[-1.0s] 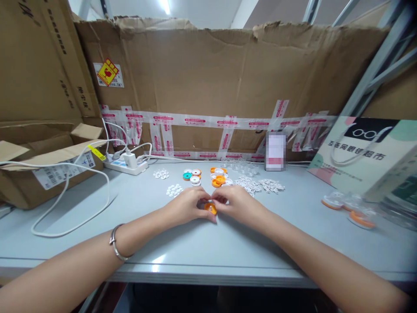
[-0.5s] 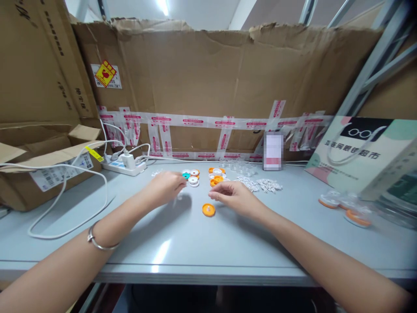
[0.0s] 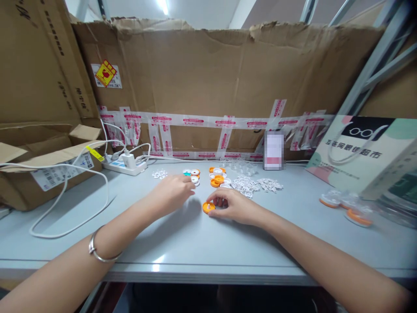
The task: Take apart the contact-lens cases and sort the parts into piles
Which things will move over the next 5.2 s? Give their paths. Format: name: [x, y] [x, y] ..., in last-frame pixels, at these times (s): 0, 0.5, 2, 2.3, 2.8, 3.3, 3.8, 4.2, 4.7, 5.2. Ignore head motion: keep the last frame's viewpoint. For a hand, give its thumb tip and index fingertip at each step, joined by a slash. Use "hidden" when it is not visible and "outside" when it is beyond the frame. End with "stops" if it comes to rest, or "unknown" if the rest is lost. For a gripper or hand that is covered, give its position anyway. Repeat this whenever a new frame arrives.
orange round cap: [208, 208] [207, 210] [211, 210] [210, 209] [210, 208] [212, 199] [191, 169] [186, 172] stops
left hand: [192, 191]/[192, 193] [208, 206]/[202, 207] [211, 207]/[206, 208] [199, 188]/[200, 189] [152, 185]/[151, 188] [158, 185]/[152, 189] [163, 184]/[159, 189] [196, 200]/[197, 199] [206, 210]/[212, 207] [204, 208]/[211, 211]
right hand: [209, 214]/[207, 205] [208, 216]/[208, 207] [209, 216]/[209, 207] [210, 216]/[209, 207] [211, 216]/[209, 206] [211, 205]/[211, 198] [193, 173]/[192, 168] [188, 173]/[189, 166] [318, 169]/[318, 170] [333, 207]/[348, 205]

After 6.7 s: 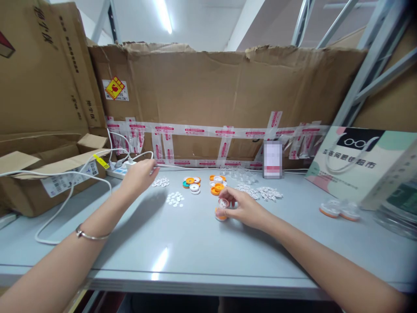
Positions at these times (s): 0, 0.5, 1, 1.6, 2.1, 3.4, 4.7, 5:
orange lens-case ring: [222, 215] [218, 214] [217, 216] [215, 216] [214, 219] stops
clear lens-case cup: [223, 204] [220, 207] [221, 209] [219, 208] [216, 210] [243, 160] hidden hidden
white lens basket holder: [222, 206] [219, 208] [220, 210] [218, 209] [217, 212] stops
left hand: [160, 170]/[158, 170] [223, 223]/[214, 216] [222, 227]/[215, 218] [222, 227]/[214, 216] [221, 229]/[213, 217] [222, 231]/[215, 217] [222, 231]/[214, 218] [222, 228]/[214, 222]
right hand: [218, 214]/[222, 204] [214, 217]/[224, 209] [215, 224]/[217, 204] [215, 221]/[215, 195] [216, 221]/[213, 201] [243, 157]/[248, 151] [219, 212]/[214, 204] [220, 214]/[214, 216]

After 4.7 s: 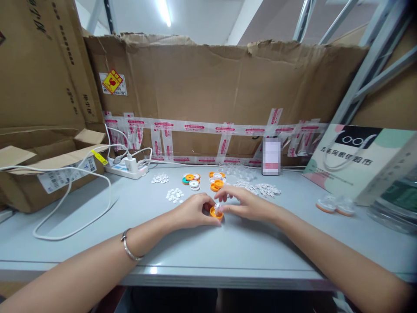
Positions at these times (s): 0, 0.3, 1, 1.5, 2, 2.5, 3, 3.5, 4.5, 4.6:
white lens basket holder: [218, 208] [218, 208] [227, 176] [235, 168] [227, 176] [230, 178] [229, 182] [219, 172] [225, 175] [225, 176]
left hand: [223, 225]/[215, 213] [222, 222]/[215, 217] [223, 219]/[224, 203] [232, 175]/[237, 166] [219, 181]/[227, 173] [220, 183]/[233, 176] [223, 185]/[235, 180] [217, 177]/[223, 170] [222, 182]/[227, 177] [221, 182]/[227, 175]
right hand: [220, 207]/[215, 200] [221, 209]/[215, 211] [225, 180]/[228, 181] [227, 175]/[236, 174] [230, 174]/[223, 176] [233, 177]/[222, 173] [227, 180]/[224, 180] [245, 175]/[245, 177] [228, 179]/[223, 180] [228, 178]/[223, 179]

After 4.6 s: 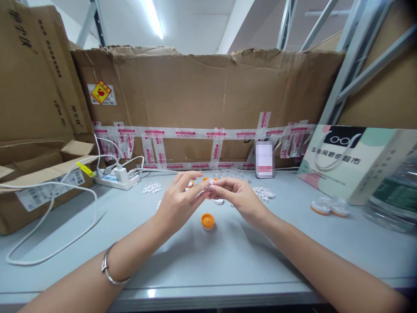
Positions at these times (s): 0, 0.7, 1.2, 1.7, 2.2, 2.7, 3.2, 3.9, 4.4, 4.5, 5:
orange lens-case ring: [208, 221] [208, 221] [208, 221] [208, 221] [208, 221] [208, 221] [208, 221] [207, 219] [218, 190] [222, 179] [222, 180]
white lens basket holder: [210, 184] [212, 191] [212, 191] [209, 188] [204, 189] [209, 189] [267, 186] hidden hidden hidden hidden
left hand: [206, 191]/[211, 184] [207, 197]/[215, 189] [207, 197]/[213, 193] [206, 195]/[208, 194] [203, 193]/[206, 192] [206, 195]/[208, 187] [208, 208]/[206, 211] [214, 235]/[204, 220] [205, 234]/[208, 222] [204, 233]/[208, 223] [204, 233]/[212, 225]
right hand: [212, 187]/[209, 188] [215, 192]/[206, 187] [214, 188]/[208, 193] [226, 175]/[225, 177] [236, 183]/[237, 184] [212, 189]/[210, 191] [266, 188]/[266, 188] [208, 238]/[211, 219] [218, 197]/[215, 190] [222, 185]/[220, 178] [222, 184]/[222, 176]

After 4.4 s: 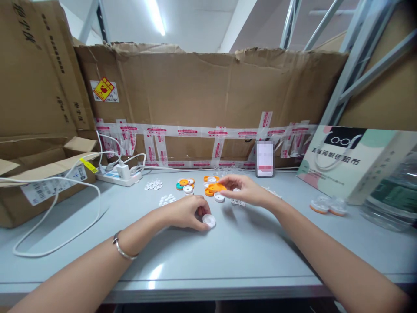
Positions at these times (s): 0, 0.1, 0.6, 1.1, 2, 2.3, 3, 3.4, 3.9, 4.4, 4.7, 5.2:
orange lens-case ring: [220, 187] [224, 177] [223, 178] [218, 184] stops
left hand: [207, 229]/[210, 218] [206, 228]/[210, 219] [207, 228]/[214, 221] [208, 228]/[214, 221] [214, 225]/[208, 217] [214, 225]/[207, 221] [204, 218]/[201, 221] [183, 199]/[186, 202] [166, 199]/[169, 199] [211, 191]/[210, 191] [181, 189]/[184, 193] [189, 197]/[188, 200]
right hand: [221, 194]/[217, 187] [224, 182]/[222, 176] [224, 182]/[224, 174] [220, 188]/[218, 187] [211, 225]/[212, 221] [210, 224]/[211, 221] unknown

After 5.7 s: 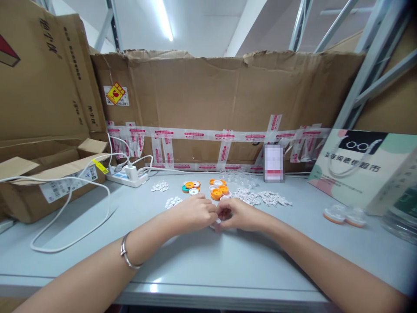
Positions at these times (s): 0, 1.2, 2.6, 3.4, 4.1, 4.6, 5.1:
white round cap: [216, 223] [214, 213] [194, 191] stops
clear and orange contact-lens case: [335, 214] [335, 214] [335, 214] [281, 221] [224, 229] [217, 219] [217, 215]
left hand: [216, 222]/[210, 220] [205, 203]/[203, 206] [148, 200]/[149, 201] unknown
right hand: [218, 231]/[218, 223] [216, 222]/[214, 212] [198, 187]/[199, 184] [327, 213]/[321, 207] [220, 231]/[216, 215] [214, 223]/[216, 213] [214, 217]/[218, 209]

